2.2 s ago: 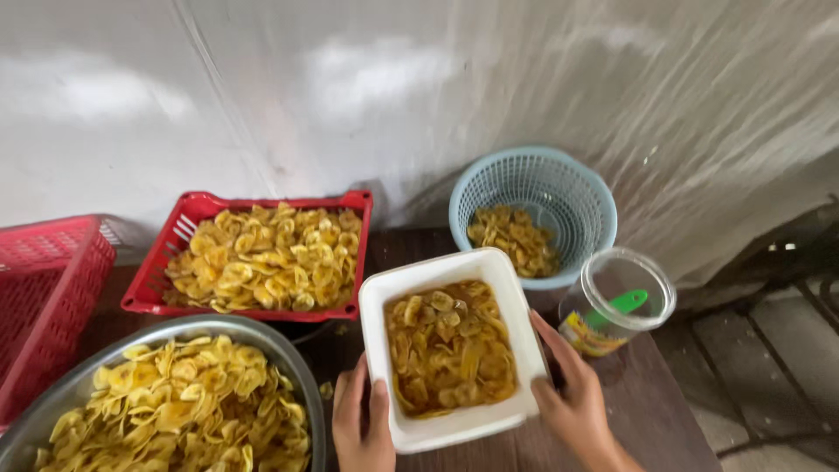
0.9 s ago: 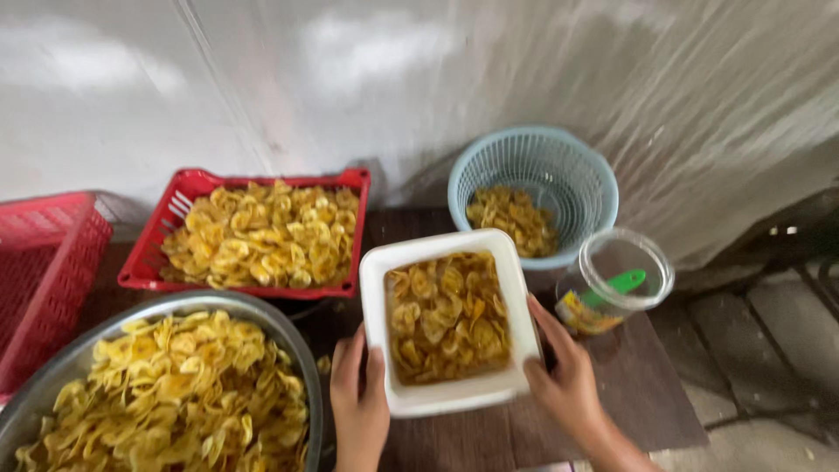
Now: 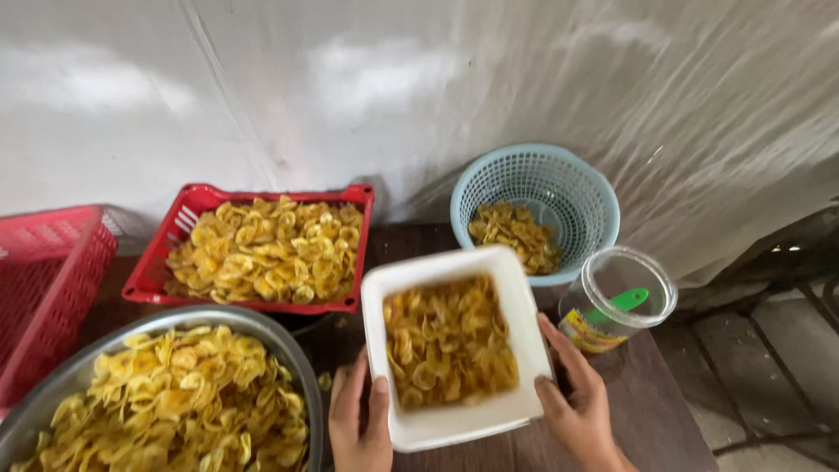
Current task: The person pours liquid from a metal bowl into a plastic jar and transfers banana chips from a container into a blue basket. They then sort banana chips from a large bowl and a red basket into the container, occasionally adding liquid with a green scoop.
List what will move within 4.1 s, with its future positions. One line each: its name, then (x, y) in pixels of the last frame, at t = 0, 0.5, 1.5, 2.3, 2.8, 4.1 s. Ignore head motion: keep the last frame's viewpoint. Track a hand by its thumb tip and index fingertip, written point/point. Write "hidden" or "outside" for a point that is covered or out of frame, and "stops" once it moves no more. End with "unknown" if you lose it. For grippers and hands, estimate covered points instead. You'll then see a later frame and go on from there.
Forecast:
left hand: (383, 369)/(372, 342) (379, 367)/(371, 339) (378, 367)/(369, 340) (372, 377)/(365, 352) (373, 370)/(367, 352) (379, 346)/(369, 322)
right hand: (539, 374)/(535, 316) (540, 372)/(540, 313) (537, 371)/(535, 312) (529, 377)/(527, 321) (533, 380)/(531, 323) (530, 356)/(531, 302)

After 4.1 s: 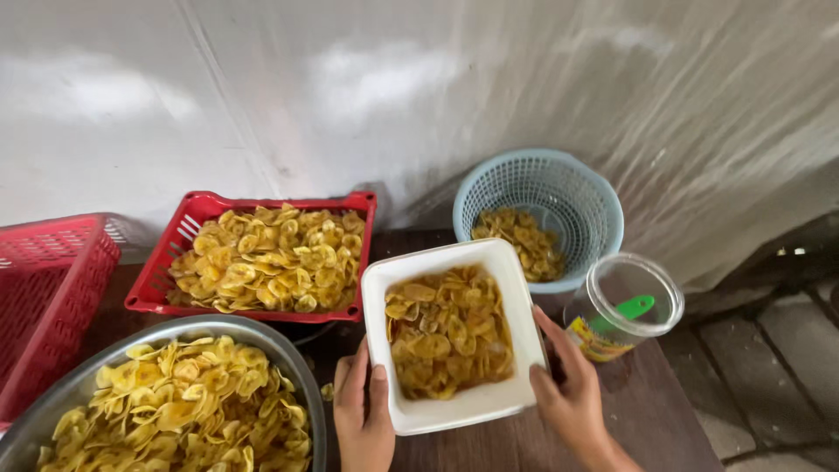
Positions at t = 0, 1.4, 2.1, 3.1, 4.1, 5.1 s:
white square plastic tub: (454, 336) (448, 354) (448, 352) (629, 91) (614, 91) (605, 123)
batch of syrup-coated banana chips: (448, 332) (442, 355) (442, 355) (624, 119) (526, 239) (526, 239)
left hand: (380, 351)/(370, 327) (372, 370)/(362, 345) (374, 370)/(362, 348) (485, 249)/(452, 246) (490, 253)/(478, 241) (488, 249)/(479, 240)
right hand: (533, 361)/(533, 306) (533, 373)/(528, 317) (531, 372)/(523, 316) (708, 102)/(742, 19) (603, 157)/(584, 135) (597, 184)/(569, 167)

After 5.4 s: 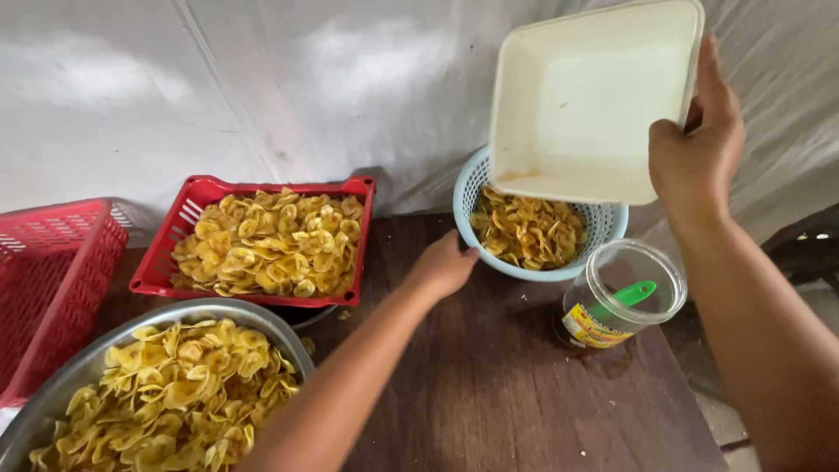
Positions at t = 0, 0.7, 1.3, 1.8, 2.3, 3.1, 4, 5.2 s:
white square plastic tub: (593, 105) (434, 369) (427, 333) stops
handful of banana chips: hidden hidden hidden hidden (247, 427) (206, 373) (433, 334) (433, 334)
left hand: (481, 245)/(467, 234) (207, 471)/(215, 414) outside/(270, 390) outside/(271, 406) (255, 453)/(260, 394) (222, 374)/(215, 345) (395, 277)/(386, 257) (224, 352)/(157, 317)
right hand: (666, 125)/(710, 36) (503, 354)/(511, 300) (486, 324)/(492, 289) (485, 323)/(491, 289) (485, 320)/(490, 287) (482, 309)/(489, 276) stops

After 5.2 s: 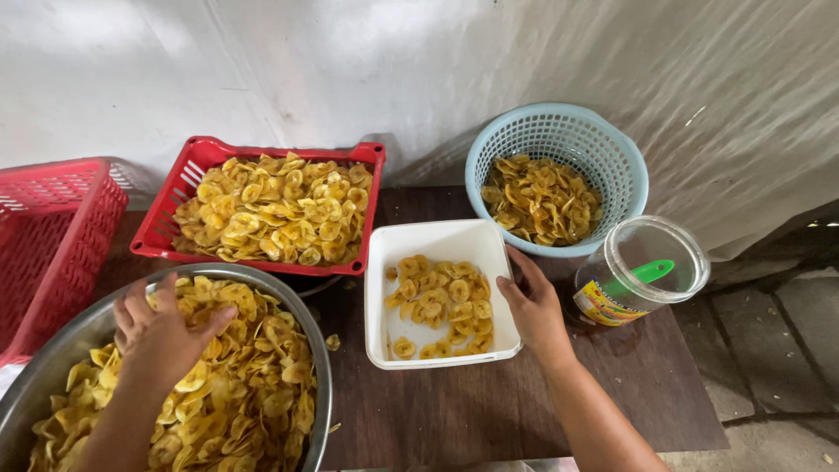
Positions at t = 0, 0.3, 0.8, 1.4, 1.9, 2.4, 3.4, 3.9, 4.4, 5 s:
handful of banana chips: hidden hidden (231, 333) (223, 324) (178, 324) (418, 269) (439, 295) stops
handful of banana chips: hidden hidden hidden hidden hidden hidden (257, 327) (262, 326) (239, 323) (226, 281)
left hand: (232, 311)/(165, 273) (225, 338)/(182, 285) (258, 358)/(217, 286) (250, 339)/(231, 296) (196, 311)/(197, 300) (446, 257)/(432, 242) (286, 346)/(248, 299) (284, 348)/(266, 296) (253, 343)/(243, 303) (243, 302)/(227, 269)

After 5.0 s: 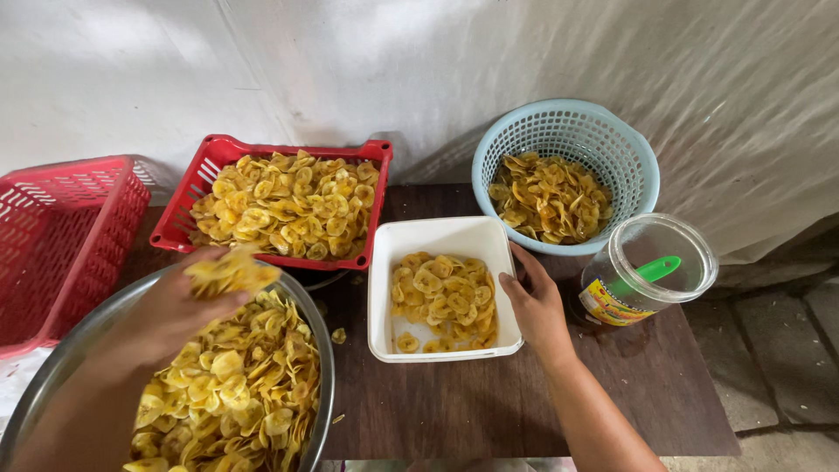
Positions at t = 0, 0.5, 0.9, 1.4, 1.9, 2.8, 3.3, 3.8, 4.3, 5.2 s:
white square plastic tub: (444, 288) (444, 288) (444, 288) (470, 294) (494, 305) (509, 312) (518, 314) stops
green plastic scoop: (648, 273) (648, 273) (648, 273) (648, 273) (625, 287) (670, 257) (694, 248) (608, 287) (546, 306) (632, 271)
handful of banana chips: (232, 275) (443, 295) (457, 306) (457, 306) hidden hidden hidden hidden hidden hidden
left hand: (249, 296)/(235, 265) (448, 307)/(443, 258) (426, 279)/(431, 239) (404, 302)/(398, 263) (431, 298)/(420, 266) (440, 304)/(427, 268) (446, 306)/(432, 264) (449, 308)/(436, 264) (450, 309)/(438, 267) (378, 396)/(378, 387)
right hand: (501, 278)/(508, 248) (501, 280)/(509, 250) (500, 278)/(509, 248) (679, 272)/(671, 246) (633, 260)/(637, 257) (722, 253)/(699, 252) (782, 262)/(750, 253) (654, 309)/(648, 288) (612, 349)/(592, 314) (648, 264)/(635, 257)

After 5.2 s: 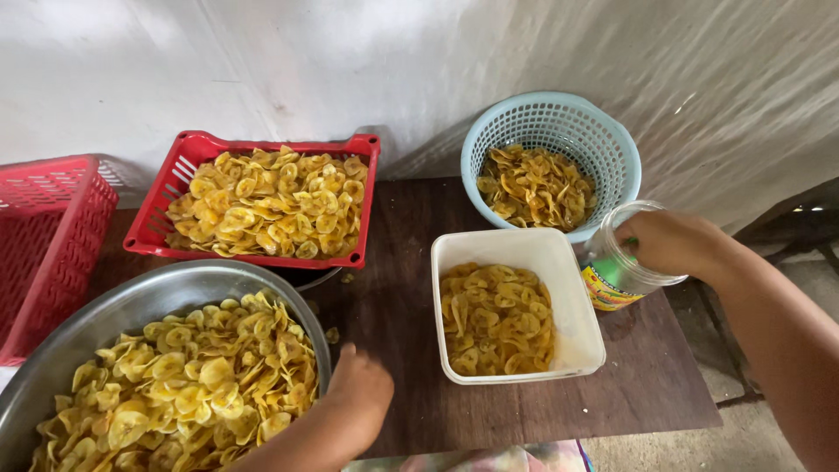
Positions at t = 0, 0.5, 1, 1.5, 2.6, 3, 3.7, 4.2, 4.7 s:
white square plastic tub: (515, 305) (515, 305) (515, 305) (515, 305) (511, 325) (510, 313) (516, 303) (474, 300) (465, 283)
green plastic scoop: (616, 260) (654, 250) (692, 234) (600, 278) (626, 261) (686, 225) (567, 267) (655, 264) (655, 264)
left hand: (374, 397)/(373, 388) (370, 415)/(372, 404) (367, 400)/(372, 386) (229, 381)/(233, 342) (447, 305)/(438, 266) (445, 297)/(436, 268) (453, 285)/(442, 258) (413, 285)/(403, 266) (392, 298)/(382, 270)
right hand: (632, 252)/(619, 247) (701, 240)/(687, 238) (781, 245)/(757, 230) (674, 304)/(656, 276) (657, 250)/(645, 238) (767, 228)/(743, 221) (650, 309)/(624, 275) (717, 266)/(719, 247) (547, 303)/(566, 261)

